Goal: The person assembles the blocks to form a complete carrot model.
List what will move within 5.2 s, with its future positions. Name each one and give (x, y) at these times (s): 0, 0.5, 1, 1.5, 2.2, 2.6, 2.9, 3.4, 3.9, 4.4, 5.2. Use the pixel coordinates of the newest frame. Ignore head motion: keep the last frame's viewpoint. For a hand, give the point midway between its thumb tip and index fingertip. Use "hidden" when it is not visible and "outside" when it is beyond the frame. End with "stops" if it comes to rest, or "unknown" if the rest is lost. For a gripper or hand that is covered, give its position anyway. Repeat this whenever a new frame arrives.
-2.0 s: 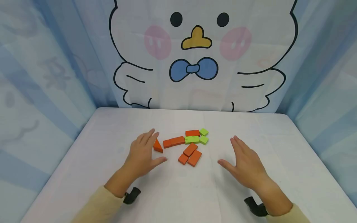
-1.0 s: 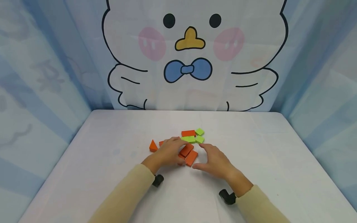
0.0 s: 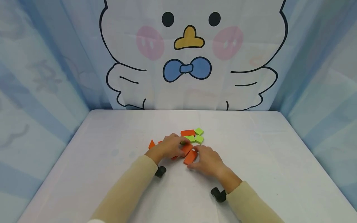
orange rectangular block: (187, 149) (187, 151) (186, 156) (183, 168) (179, 177) (179, 180) (179, 181) (182, 180) stops
orange rectangular block: (190, 157) (194, 157) (195, 160) (193, 169) (188, 178) (188, 180) (188, 180) (190, 179) stops
left hand: (189, 149) (190, 151) (189, 156) (185, 167) (182, 177) (182, 181) (179, 180) (182, 179) (182, 177) (181, 174) (177, 144)
right hand: (191, 156) (196, 156) (197, 158) (195, 167) (190, 176) (189, 178) (190, 178) (192, 178) stops

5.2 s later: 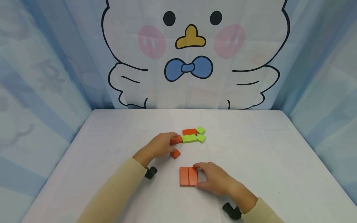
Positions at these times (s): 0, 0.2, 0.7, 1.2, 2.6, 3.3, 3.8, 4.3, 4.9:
orange rectangular block: (184, 177) (184, 177) (184, 177) (184, 177) (184, 177) (176, 178) (173, 179) stops
orange rectangular block: (193, 177) (193, 177) (193, 177) (193, 177) (193, 176) (185, 178) (182, 179) stops
orange rectangular block: (176, 140) (176, 140) (176, 140) (176, 142) (170, 175) (167, 178) (164, 178) stops
left hand: (178, 143) (177, 140) (176, 140) (179, 140) (173, 173) (169, 177) (166, 177) (163, 181) (163, 183)
right hand: (195, 175) (195, 175) (194, 174) (195, 174) (194, 175) (187, 176) (184, 177) (192, 164) (196, 143)

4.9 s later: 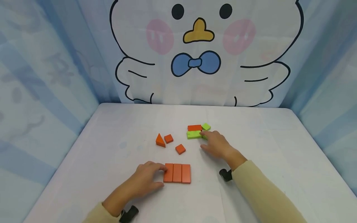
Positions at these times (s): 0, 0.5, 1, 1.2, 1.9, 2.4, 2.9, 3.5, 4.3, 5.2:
green rectangular block: (194, 134) (194, 136) (194, 136) (194, 141) (181, 150) (179, 154) (178, 157) stops
small orange square block: (180, 149) (180, 149) (180, 149) (180, 149) (169, 149) stops
right hand: (201, 139) (201, 142) (198, 136) (198, 140) (185, 149) (185, 152) (183, 155) (183, 158) (185, 168) (186, 168)

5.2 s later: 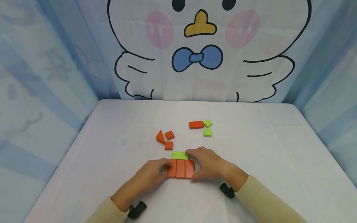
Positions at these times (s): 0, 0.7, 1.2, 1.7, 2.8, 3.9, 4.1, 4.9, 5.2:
orange rectangular block: (172, 168) (173, 169) (174, 169) (174, 168) (179, 167) stops
green rectangular block: (180, 155) (181, 155) (183, 155) (183, 155) (187, 154) stops
small green square block: (208, 133) (208, 133) (208, 133) (208, 133) (208, 133) (208, 133) (207, 132) (198, 143) (197, 145)
left hand: (172, 170) (175, 166) (178, 168) (180, 167) (184, 166) (178, 168) stops
right hand: (188, 164) (189, 164) (190, 164) (191, 164) (195, 163) (211, 133) (209, 131) (198, 141) (198, 144)

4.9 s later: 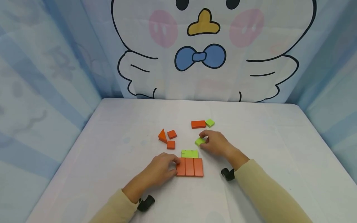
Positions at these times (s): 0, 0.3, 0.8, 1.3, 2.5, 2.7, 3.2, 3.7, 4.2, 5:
small green square block: (210, 123) (210, 123) (210, 123) (210, 123) (210, 123) (210, 123) (209, 122) (211, 129) (209, 132) (193, 134)
right hand: (201, 140) (200, 143) (199, 145) (200, 146) (209, 130) (211, 125) (212, 121) (213, 128) (210, 132) (194, 133)

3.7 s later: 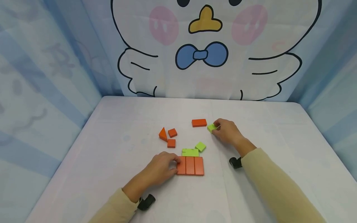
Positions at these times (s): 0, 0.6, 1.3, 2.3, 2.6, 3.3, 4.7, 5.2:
small green square block: (212, 128) (210, 131) (194, 133) (181, 142) (180, 143) stops
right hand: (214, 127) (211, 131) (194, 133) (181, 141) (181, 141) (182, 140) (189, 143) (199, 152)

